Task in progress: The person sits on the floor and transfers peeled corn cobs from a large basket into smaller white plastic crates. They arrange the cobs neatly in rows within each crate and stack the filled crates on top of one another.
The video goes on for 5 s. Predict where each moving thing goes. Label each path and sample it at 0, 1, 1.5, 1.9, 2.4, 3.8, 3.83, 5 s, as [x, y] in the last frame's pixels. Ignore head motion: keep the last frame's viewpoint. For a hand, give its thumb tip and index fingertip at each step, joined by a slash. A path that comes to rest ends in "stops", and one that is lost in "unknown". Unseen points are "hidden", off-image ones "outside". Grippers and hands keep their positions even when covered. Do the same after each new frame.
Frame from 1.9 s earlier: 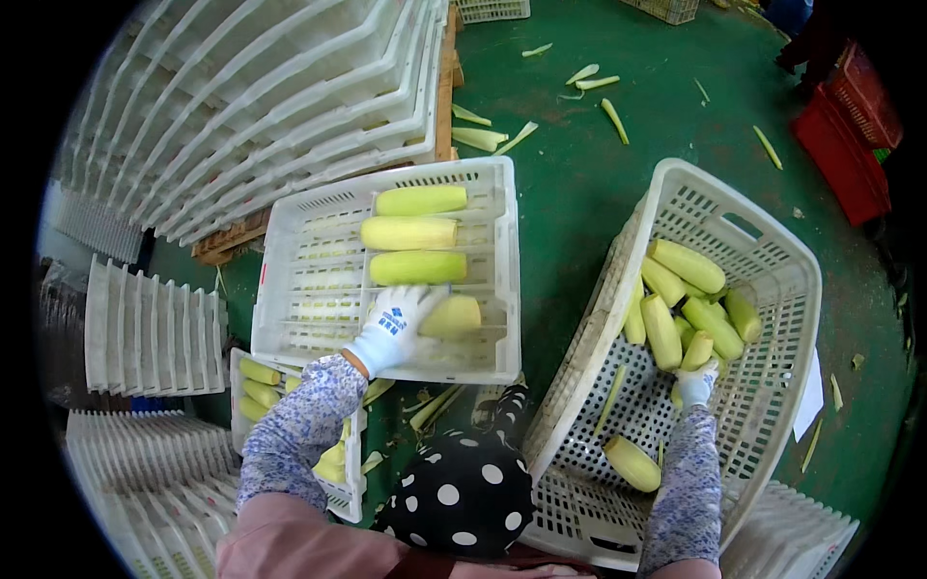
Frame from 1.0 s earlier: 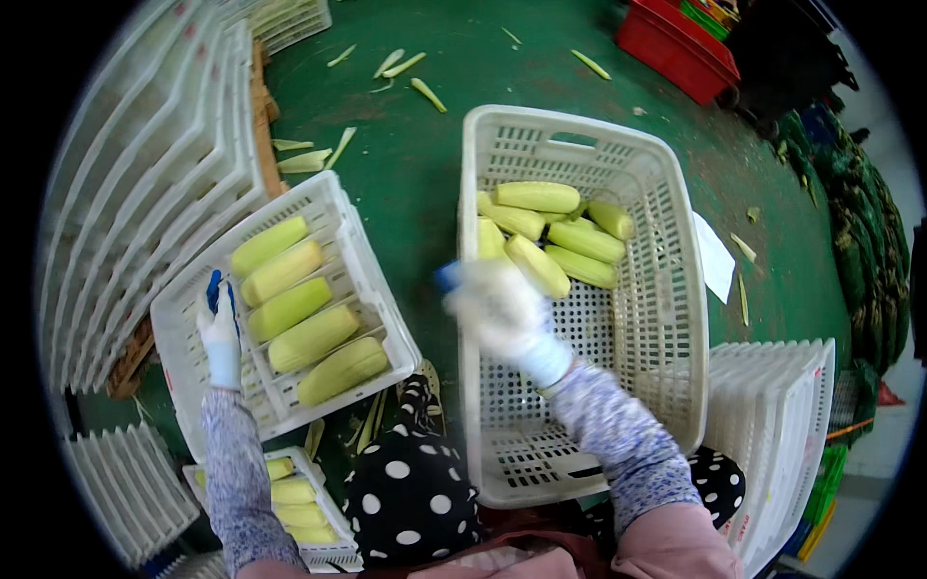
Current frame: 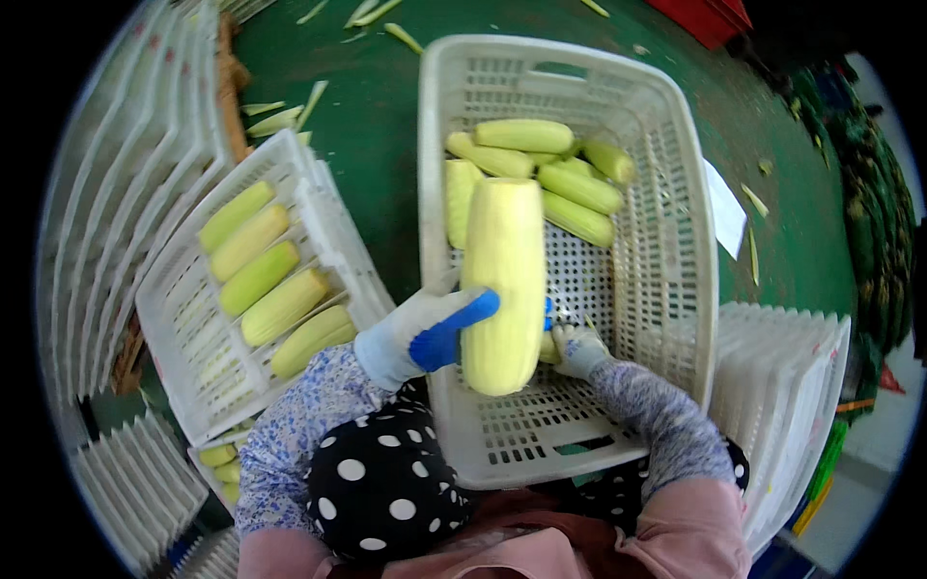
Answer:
pale yellow corn cob: [503, 285] [176, 320] stops
pale yellow corn cob: [550, 347] [150, 311] [168, 289] stops
light green corn cob: [579, 188] [579, 188] [560, 190] [524, 275] [456, 254] [278, 524] [286, 529] [320, 533]
light green corn cob: [577, 219] [577, 219] [577, 219] [577, 219] [533, 238] hidden hidden [218, 428]
left hand: [486, 295]/[517, 276] [133, 306]/[142, 297] [477, 281]/[495, 257] [530, 261]/[530, 261] [418, 219]/[493, 227] [258, 532]/[262, 512] [264, 532]/[269, 514] unknown
right hand: [558, 370]/[562, 336] [589, 186]/[583, 181] [559, 214]/[583, 185] [573, 249]/[551, 258] [529, 221]/[542, 225] [280, 147]/[290, 147] [309, 140]/[314, 142] [253, 474]/[205, 420]

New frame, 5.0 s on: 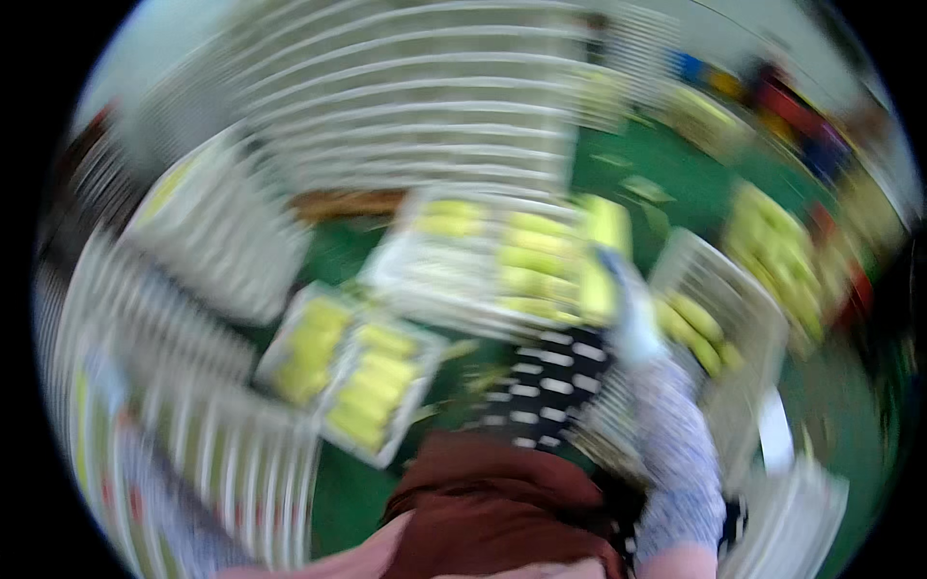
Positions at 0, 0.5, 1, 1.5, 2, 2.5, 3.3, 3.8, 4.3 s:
light green corn cob: [603, 258] [830, 490] outside outside [779, 397] [730, 335] [726, 347] [717, 342] [699, 312]
shallow white plastic crate: [797, 528] [797, 528] outside [799, 419] [483, 230] [343, 263] [352, 346] [359, 356] [369, 365]
left hand: [130, 306]/[112, 291] [758, 437]/[777, 462] outside [789, 450]/[792, 436] [479, 277]/[470, 258] [317, 300]/[317, 304] [392, 385]/[365, 359] [421, 430]/[400, 404] [351, 424]/[348, 420]
right hand: [603, 279]/[603, 251] [806, 502]/[820, 472] outside [760, 559]/[786, 528] [779, 429]/[774, 376] [736, 355]/[731, 314] [730, 368]/[733, 320] [726, 364]/[720, 324] [719, 323]/[697, 288]

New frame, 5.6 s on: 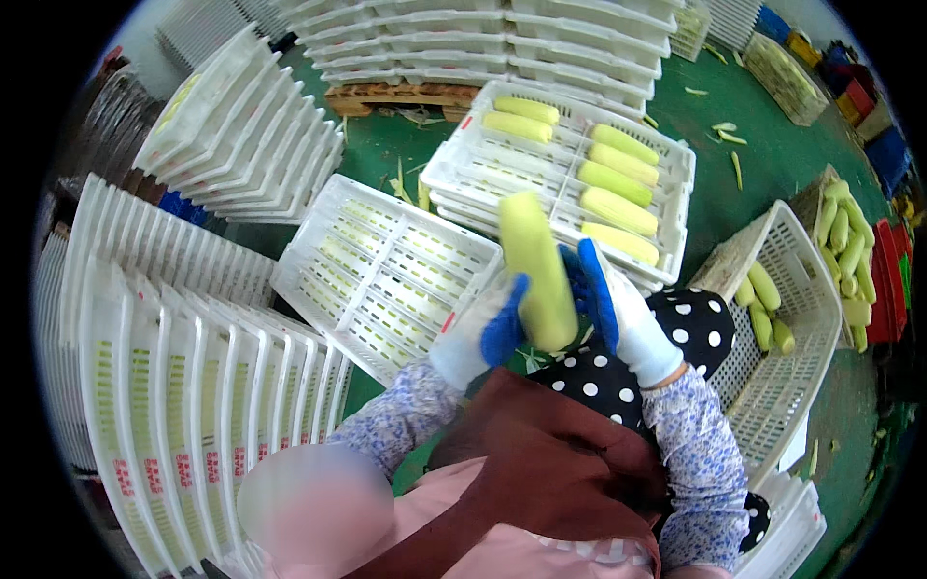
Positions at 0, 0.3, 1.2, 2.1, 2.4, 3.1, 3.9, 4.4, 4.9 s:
light green corn cob: [537, 271] [434, 262] hidden hidden hidden [434, 243] stops
pale yellow corn cob: [763, 285] [763, 285] [763, 285] [714, 349] [721, 346] [489, 223] [424, 267] stops
light green corn cob: hidden hidden [781, 331] [781, 331] [770, 335] [749, 327] [650, 202] [512, 145] [512, 145]
left hand: [512, 278]/[531, 261] [437, 245]/[444, 251] [770, 306]/[771, 308] [765, 331]/[757, 329] [763, 313]/[754, 324] [443, 184]/[466, 183] [664, 191]/[659, 187] [651, 173]/[646, 169] [760, 318]/[752, 304]
right hand: [595, 267]/[570, 253] [803, 278]/[776, 266] [730, 339]/[730, 343] [778, 319]/[783, 317] [768, 346]/[780, 343] [766, 327]/[750, 314] [720, 245]/[707, 222] [748, 324]/[760, 328] [749, 337]/[745, 330]

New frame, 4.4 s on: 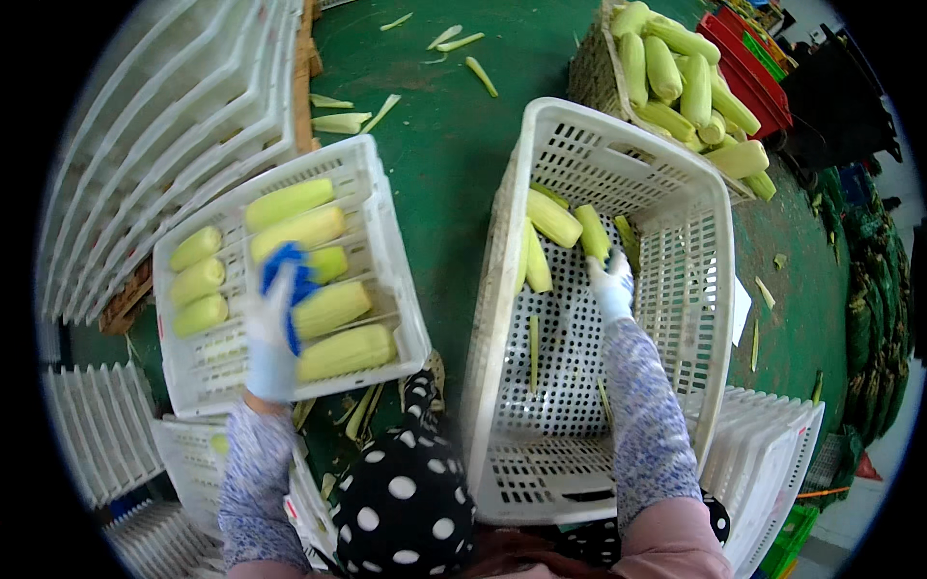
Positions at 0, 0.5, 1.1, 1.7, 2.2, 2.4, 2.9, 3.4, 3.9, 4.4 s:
light green corn cob: [592, 234] [598, 271] [566, 330] [203, 353] stops
pale yellow corn cob: [520, 258] [520, 258] [523, 236] [584, 302] [264, 330] [243, 337] [240, 330] stops
shallow white plastic crate: [775, 485] [775, 485] [775, 485] [775, 485] [775, 485] [775, 485] [775, 485] [757, 529] [834, 467] hidden
left hand: [288, 265]/[291, 248] [579, 339]/[563, 297] [556, 367]/[568, 343] [220, 328]/[226, 325] [210, 351]/[223, 336] [234, 362]/[234, 357] [355, 388]/[359, 363] [233, 352]/[247, 302] outside/[689, 551] [102, 356]/[101, 301]
right hand: [592, 259]/[612, 247] [597, 291]/[589, 277] [516, 248]/[526, 238] [628, 248]/[569, 245] [620, 307]/[641, 232] [810, 376]/[823, 354] [734, 516]/[742, 504] [728, 543]/[732, 545] [816, 548]/[827, 541] unknown

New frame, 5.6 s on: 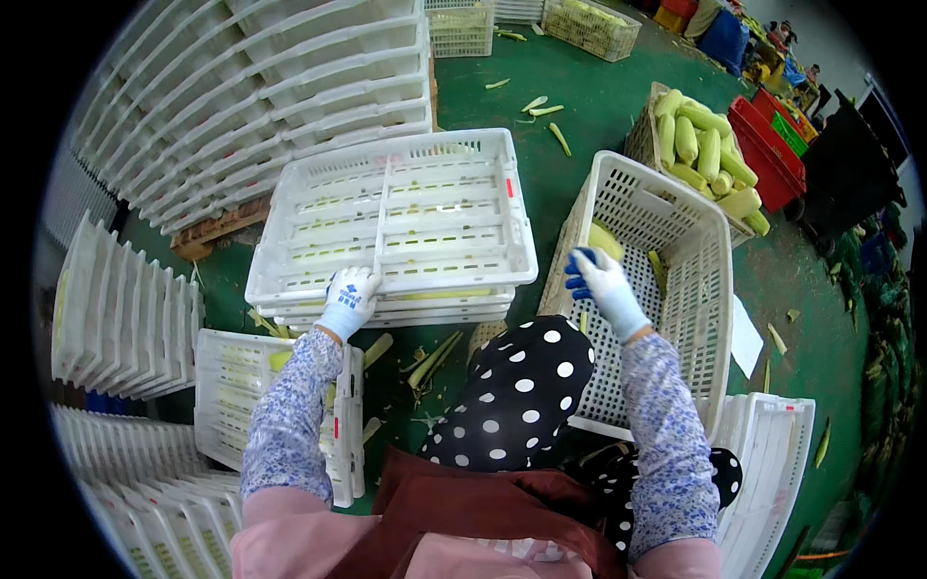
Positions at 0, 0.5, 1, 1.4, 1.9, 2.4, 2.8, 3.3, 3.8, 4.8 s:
pale yellow corn cob: [589, 265] [589, 265] [589, 265] [573, 259] [628, 280] [559, 221] [441, 162] stops
pale yellow corn cob: [604, 242] [604, 242] [604, 242] [604, 242] [604, 242] [587, 267] [624, 261] [448, 190] stops
large white perforated basket: [640, 289] [640, 289] [640, 289] [640, 289] [640, 289] [640, 289] [640, 289] [640, 289] [644, 304] [753, 216]
left hand: [368, 298]/[372, 284] [354, 306]/[359, 294] [351, 316]/[354, 293] [609, 284]/[618, 262] [612, 290]/[617, 249] [546, 197]/[550, 199] [509, 160]/[514, 167] [440, 170]/[453, 178] [561, 326]/[559, 335] [609, 435]/[632, 415]
right hand: [572, 255]/[570, 258] [496, 266]/[513, 264] [513, 252]/[521, 237] [578, 282]/[597, 267] [646, 261]/[626, 263] [583, 265]/[586, 270] [638, 267]/[620, 267] [602, 314]/[602, 303] [606, 432]/[618, 425] unknown

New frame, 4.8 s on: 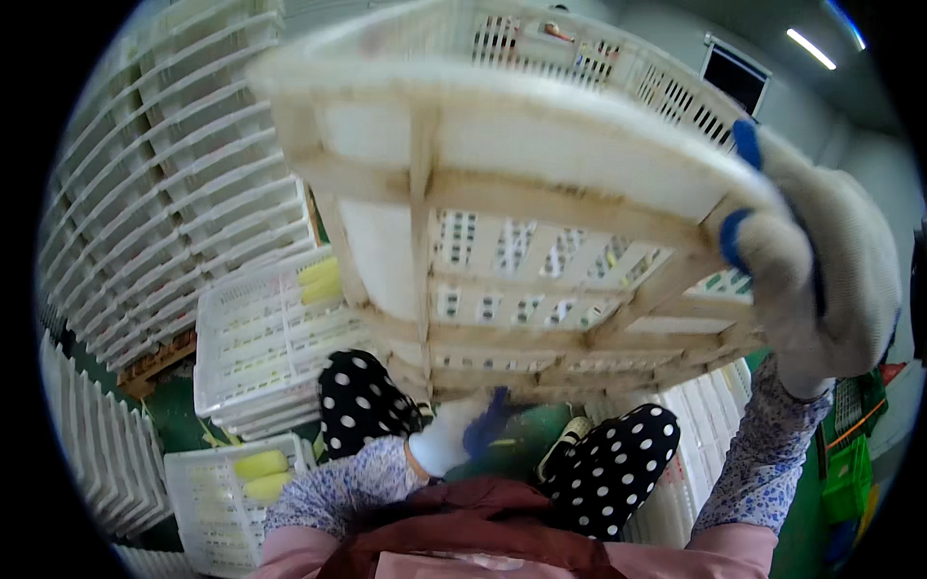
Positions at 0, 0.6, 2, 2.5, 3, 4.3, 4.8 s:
light green corn cob: [528, 189] [528, 189] [528, 189] [528, 189] [517, 328] [324, 334] [333, 310]
light green corn cob: [556, 188] [556, 188] [556, 188] [556, 188] [556, 188] [317, 299] [327, 289]
large white perforated basket: [521, 217] [571, 45] [518, 113] stops
beige basket full of corn: [523, 202] [523, 202] [522, 245] [526, 313] stops
left hand: [494, 418]/[503, 395] [530, 31]/[546, 27] [498, 292]/[494, 282] [504, 398]/[499, 390] [500, 354]/[497, 352] [324, 354]/[316, 319] [422, 305]/[419, 290]
right hand: [706, 236]/[751, 150] [610, 35]/[627, 15] [508, 296]/[521, 293] [524, 391]/[536, 381] [515, 325]/[534, 321] [338, 304]/[337, 281] [524, 325]/[549, 306]

